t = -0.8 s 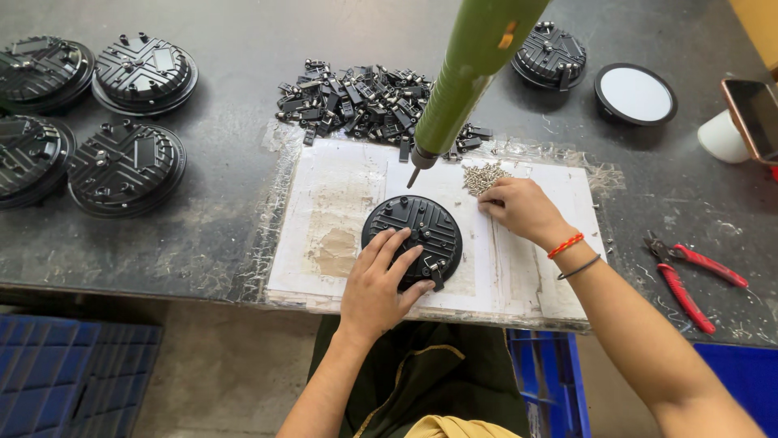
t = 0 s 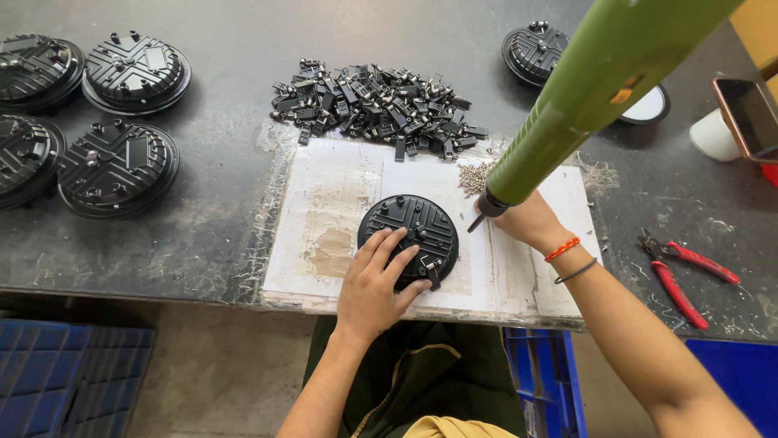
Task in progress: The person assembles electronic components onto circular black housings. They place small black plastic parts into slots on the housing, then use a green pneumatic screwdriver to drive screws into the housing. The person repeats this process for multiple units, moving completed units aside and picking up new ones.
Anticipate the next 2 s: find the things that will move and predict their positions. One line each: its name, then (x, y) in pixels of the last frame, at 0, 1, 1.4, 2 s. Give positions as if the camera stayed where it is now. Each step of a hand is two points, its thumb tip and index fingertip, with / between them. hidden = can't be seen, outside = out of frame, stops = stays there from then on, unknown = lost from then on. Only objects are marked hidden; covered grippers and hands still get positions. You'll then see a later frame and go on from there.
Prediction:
green pneumatic screwdriver: (583, 91) (583, 91) (583, 91) (596, 134)
right hand: (481, 207)/(486, 201) (429, 270)/(432, 267) (465, 247)/(483, 234) (475, 181)/(503, 169)

